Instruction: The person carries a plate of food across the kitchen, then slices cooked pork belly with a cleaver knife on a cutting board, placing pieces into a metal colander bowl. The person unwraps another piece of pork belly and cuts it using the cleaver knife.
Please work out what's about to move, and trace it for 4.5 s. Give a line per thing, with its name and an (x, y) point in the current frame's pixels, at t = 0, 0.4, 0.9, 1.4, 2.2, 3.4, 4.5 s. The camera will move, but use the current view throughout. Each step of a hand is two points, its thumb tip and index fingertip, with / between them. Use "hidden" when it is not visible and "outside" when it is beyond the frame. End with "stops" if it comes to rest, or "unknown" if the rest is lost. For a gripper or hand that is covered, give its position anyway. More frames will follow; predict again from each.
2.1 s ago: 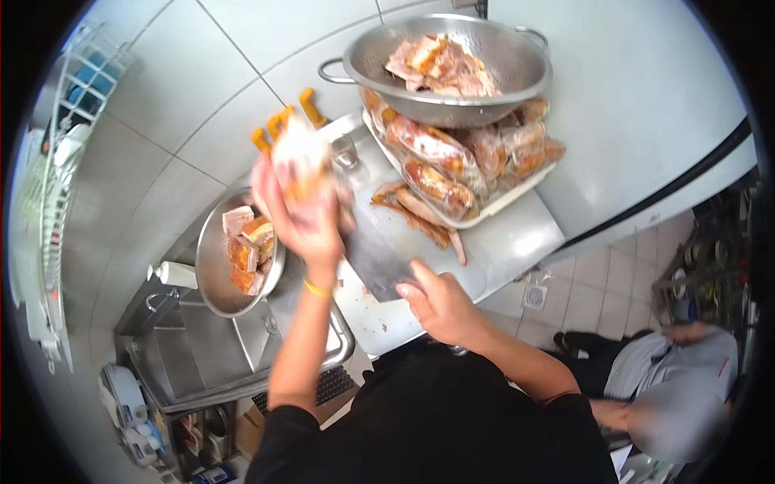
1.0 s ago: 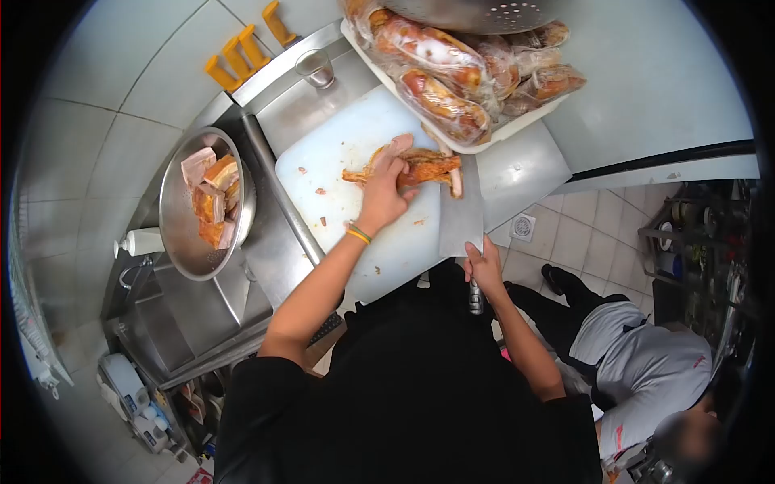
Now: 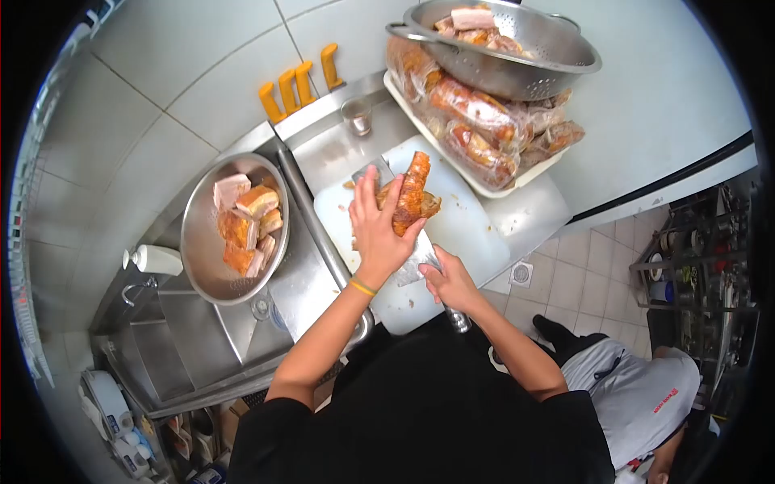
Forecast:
steel cleaver: (409, 252) (543, 141) (526, 261) (503, 264) (421, 233) (424, 239) (414, 233)
two-handled steel colander of pork trimmings: (499, 46) (499, 46) (499, 46) (499, 46) (499, 46) (499, 46) (516, 51)
bunch of pork trimming strips: (409, 196) (540, 11) (515, 46) stops
thin pork strip: (427, 177) (427, 177) (392, 195) outside hidden hidden hidden
left hand: (421, 222)/(400, 176) (552, 4)/outside (390, 205)/(396, 189) outside (495, 130)/(527, 112) (566, 146)/(556, 126) (317, 347)/(307, 329)
right hand: (421, 268)/(420, 263) (567, 218)/(557, 194) (559, 298)/(561, 296) (547, 288)/(548, 283) (469, 260)/(466, 235) (471, 257)/(469, 239) (593, 108)/(572, 97)

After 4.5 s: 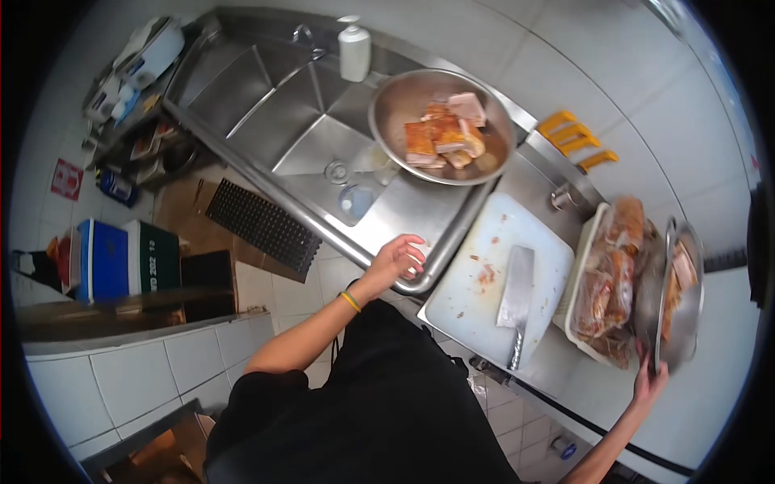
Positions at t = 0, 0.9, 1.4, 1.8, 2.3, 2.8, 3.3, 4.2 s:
two-handled steel colander of pork trimmings: (672, 296) (372, 247) (262, 164) (212, 86) (191, 72) (205, 60) (406, 196) (487, 158)
steel colander bowl of pork blocks: (442, 127) (442, 127) (442, 127) (442, 127) (442, 127) (442, 127) (432, 111) (355, 181)
left hand: (415, 261)/(423, 243) (312, 181)/(324, 185) (201, 162)/(211, 159) (176, 190)/(180, 183) (158, 192)/(161, 182) (195, 142)/(208, 141) (382, 107)/(394, 128) (283, 173)/(291, 178)
right hand: (657, 361)/(655, 346) (408, 337)/(418, 323) (299, 209)/(309, 197) (228, 95)/(229, 98) (202, 81)/(200, 83) (219, 78)/(220, 75) (336, 312)/(374, 311) (481, 225)/(480, 219)

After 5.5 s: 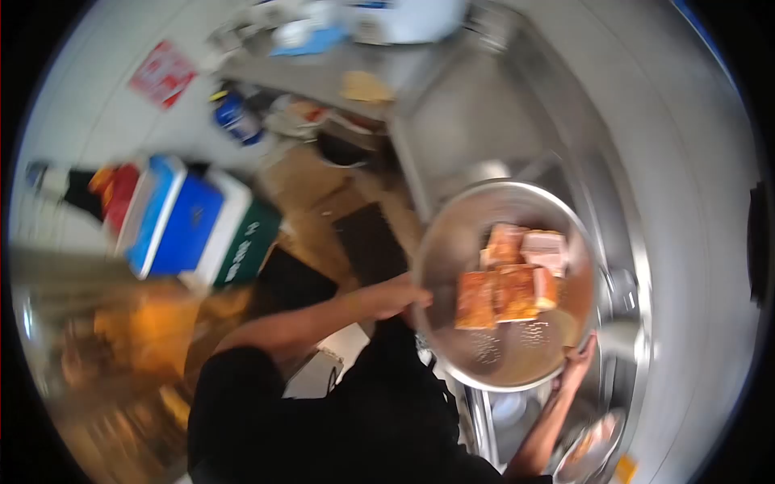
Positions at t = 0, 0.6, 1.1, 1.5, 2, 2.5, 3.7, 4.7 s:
steel cleaver: (552, 471) (552, 471) (552, 471) (552, 471) (552, 471) (553, 468) (555, 451) (552, 459)
steel colander bowl of pork blocks: (505, 284) (463, 102) (400, 63) stops
large pork belly slab: hidden hidden hidden hidden (624, 454) (624, 454) (615, 457) (619, 430)
clear plastic wrap: hidden hidden hidden hidden (624, 454) (624, 454) (615, 457) (619, 430)
left hand: (430, 302)/(442, 289) (403, 118)/(411, 131) (529, 313)/(537, 277) (575, 472)/(599, 452) outside/(591, 482) outside (621, 461)/(625, 462) (614, 442)/(619, 436)
right hand: (566, 352)/(591, 328) (544, 134)/(540, 130) unknown

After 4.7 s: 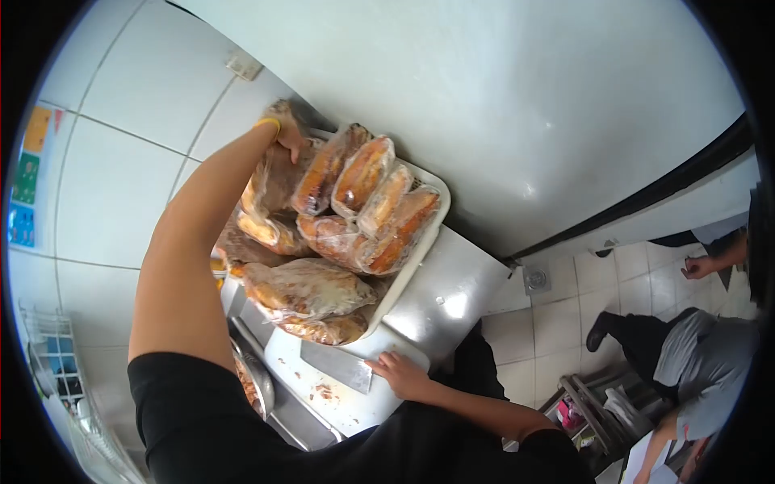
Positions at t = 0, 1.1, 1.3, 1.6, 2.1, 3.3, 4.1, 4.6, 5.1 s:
steel cleaver: (338, 365) (380, 377) (403, 413) (331, 415) (321, 406) (317, 320) stops
large pork belly slab: (276, 175) (248, 382) (304, 381) (301, 395) (305, 396) (317, 394) (325, 389) (286, 401) (322, 395)
clear plastic wrap: (276, 175) (250, 378) (303, 376) (300, 391) (303, 395) (317, 394) (319, 398) (278, 411) (251, 415)
left hand: (289, 170)/(291, 147) (235, 382)/(227, 366) (328, 399)/(323, 394) (308, 415)/(283, 407) (315, 418)/(298, 411) (306, 413)/(304, 407) (298, 423)/(297, 424) (286, 429)/(293, 403) (310, 410)/(314, 398)
right hand: (390, 378)/(367, 365) (434, 416)/(424, 399) (434, 461)/(433, 449) (359, 460)/(357, 445) (334, 445)/(330, 438) (313, 374)/(301, 359) (337, 348)/(334, 341) (278, 410)/(275, 405) (231, 405)/(217, 391)

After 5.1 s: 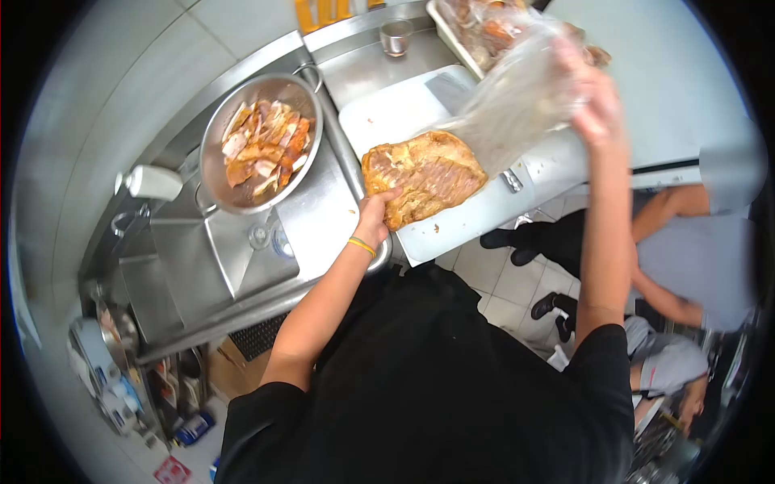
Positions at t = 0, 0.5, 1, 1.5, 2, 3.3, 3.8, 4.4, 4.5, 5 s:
steel cleaver: (454, 94) (454, 94) (454, 94) (454, 94) (454, 94) (501, 165) (478, 133) (465, 117) (476, 136) (463, 98)
large pork belly slab: (423, 178) (427, 178) (427, 178) (427, 178) (427, 178) (440, 150) (419, 153) (419, 152) (420, 154) (428, 167)
clear plastic wrap: (521, 94) (306, 88) (188, 277) hidden hidden hidden hidden hidden hidden hidden
left hand: (401, 188)/(399, 180) (387, 167)/(300, 87) (183, 281)/(179, 267) (275, 191)/(275, 174) (329, 225)/(341, 196) (441, 166)/(437, 144) (444, 134)/(434, 115) (442, 128)/(434, 113) (443, 128)/(435, 114) (457, 153)/(460, 143)
right hand: (581, 63)/(557, 41) (150, 149)/(117, 96) (203, 321)/(181, 308) (386, 377)/(395, 367) (509, 252)/(511, 234) (525, 208)/(530, 203) (509, 183)/(509, 171) (489, 157)/(496, 152) (497, 166)/(505, 161) (500, 130)/(499, 116)

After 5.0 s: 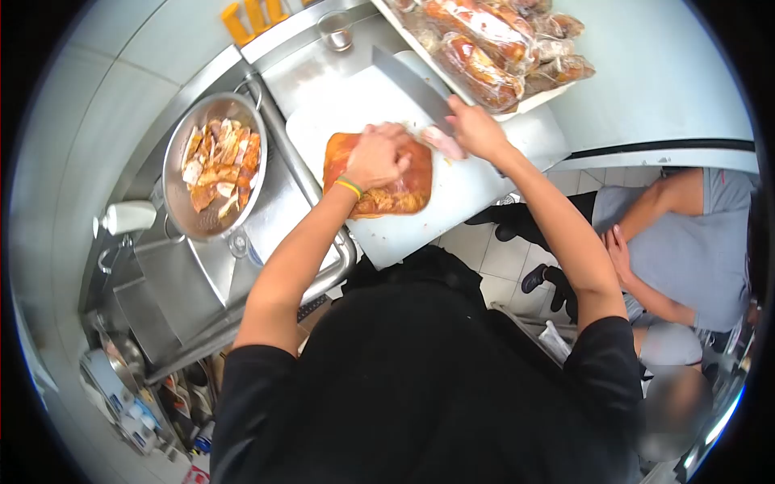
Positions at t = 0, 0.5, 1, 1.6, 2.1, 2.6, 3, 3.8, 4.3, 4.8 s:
steel cleaver: (414, 88) (412, 128) (415, 130) (412, 130) (412, 124) (402, 122) (398, 123) (404, 96) (426, 150) (408, 129)
left hand: (407, 155)/(411, 142) (372, 169)/(358, 149) (385, 146)/(363, 130) (385, 147)/(363, 129) (382, 147)/(358, 129) (383, 152)/(361, 130) (382, 147)/(359, 123) (388, 147)/(363, 122) stops
right hand: (454, 122)/(452, 107) (459, 167)/(453, 149) (450, 167)/(450, 149) (452, 167)/(452, 151) (448, 156)/(449, 141) (435, 150)/(434, 135) (427, 151)/(428, 137) (443, 134)/(444, 119) (464, 186)/(463, 171) (438, 176)/(443, 164)

